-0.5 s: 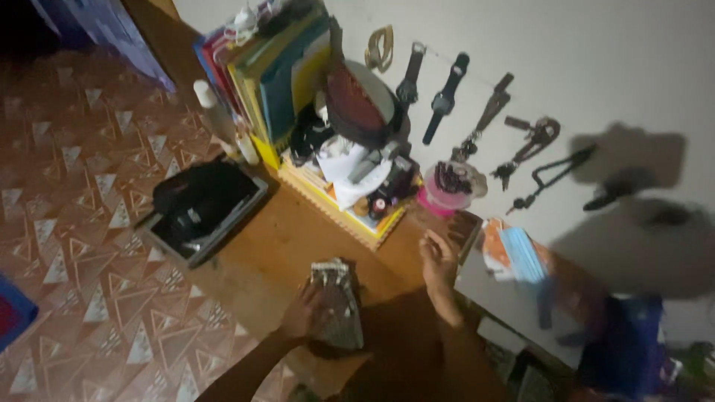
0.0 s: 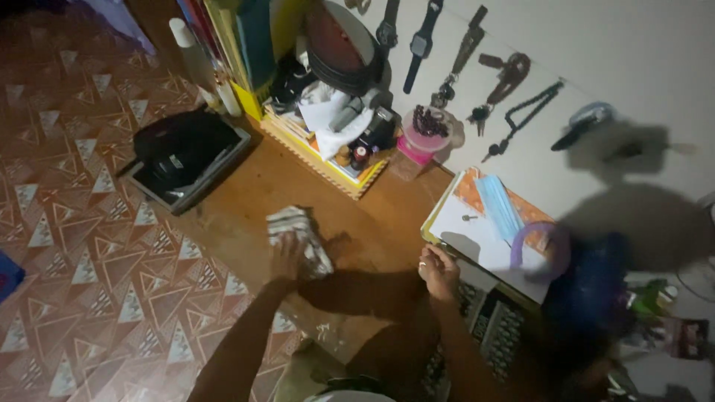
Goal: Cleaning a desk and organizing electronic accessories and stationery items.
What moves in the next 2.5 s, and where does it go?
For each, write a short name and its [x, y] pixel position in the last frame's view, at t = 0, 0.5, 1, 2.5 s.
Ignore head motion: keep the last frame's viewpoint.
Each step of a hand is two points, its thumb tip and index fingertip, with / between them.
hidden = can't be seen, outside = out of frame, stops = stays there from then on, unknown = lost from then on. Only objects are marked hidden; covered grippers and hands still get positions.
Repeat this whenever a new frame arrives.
checkered cleaning cloth: [299, 239] [366, 275] [363, 274] [386, 221]
left hand: [304, 261]/[305, 237] [364, 290]/[374, 268] [301, 284]/[276, 256] [295, 288]/[270, 259]
right hand: [425, 254]/[425, 245] [425, 281]/[427, 272] [355, 314]/[355, 280] [370, 246]/[371, 230]

